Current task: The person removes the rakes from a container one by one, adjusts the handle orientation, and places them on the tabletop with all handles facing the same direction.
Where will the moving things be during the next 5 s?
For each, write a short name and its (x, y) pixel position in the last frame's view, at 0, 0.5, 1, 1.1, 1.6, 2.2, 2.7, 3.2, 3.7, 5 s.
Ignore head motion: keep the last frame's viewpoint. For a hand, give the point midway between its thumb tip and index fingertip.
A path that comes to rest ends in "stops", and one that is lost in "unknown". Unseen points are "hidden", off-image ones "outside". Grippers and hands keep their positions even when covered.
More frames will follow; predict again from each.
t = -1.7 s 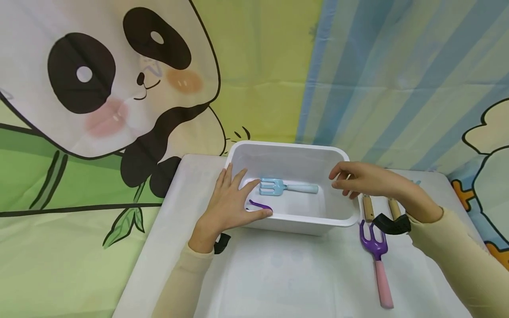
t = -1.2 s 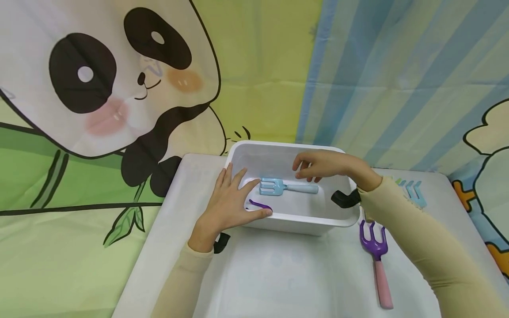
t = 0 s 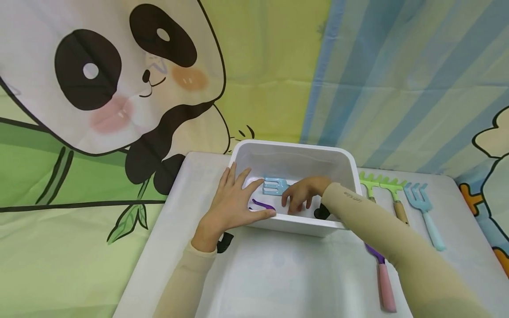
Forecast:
purple rake with pink handle: (265, 206) (265, 206) (265, 207) (266, 206) (283, 204) (306, 180) (339, 172) (387, 190) (413, 221) (420, 265)
right hand: (283, 212) (285, 224) (287, 224) (287, 223) (291, 209) (316, 188) (349, 182) (394, 202) (415, 234) (420, 278)

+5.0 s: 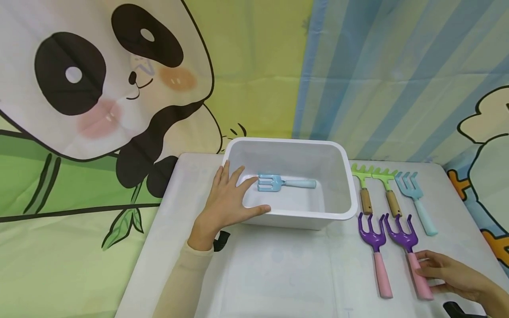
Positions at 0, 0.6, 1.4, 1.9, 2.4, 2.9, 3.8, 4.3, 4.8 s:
right hand: (413, 265) (415, 265) (401, 209) (366, 178) (320, 165) (294, 160) (281, 179) (284, 187) (287, 188)

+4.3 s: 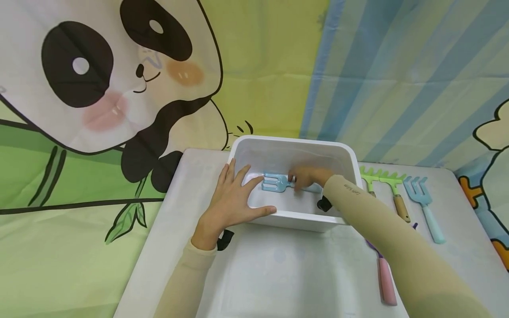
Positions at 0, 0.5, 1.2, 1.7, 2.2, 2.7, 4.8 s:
light blue rake: (292, 185) (290, 189) (291, 191) (292, 194) (293, 192) (324, 172) (456, 257)
right hand: (290, 188) (293, 188) (291, 193) (292, 197) (294, 196) (323, 178) (452, 266)

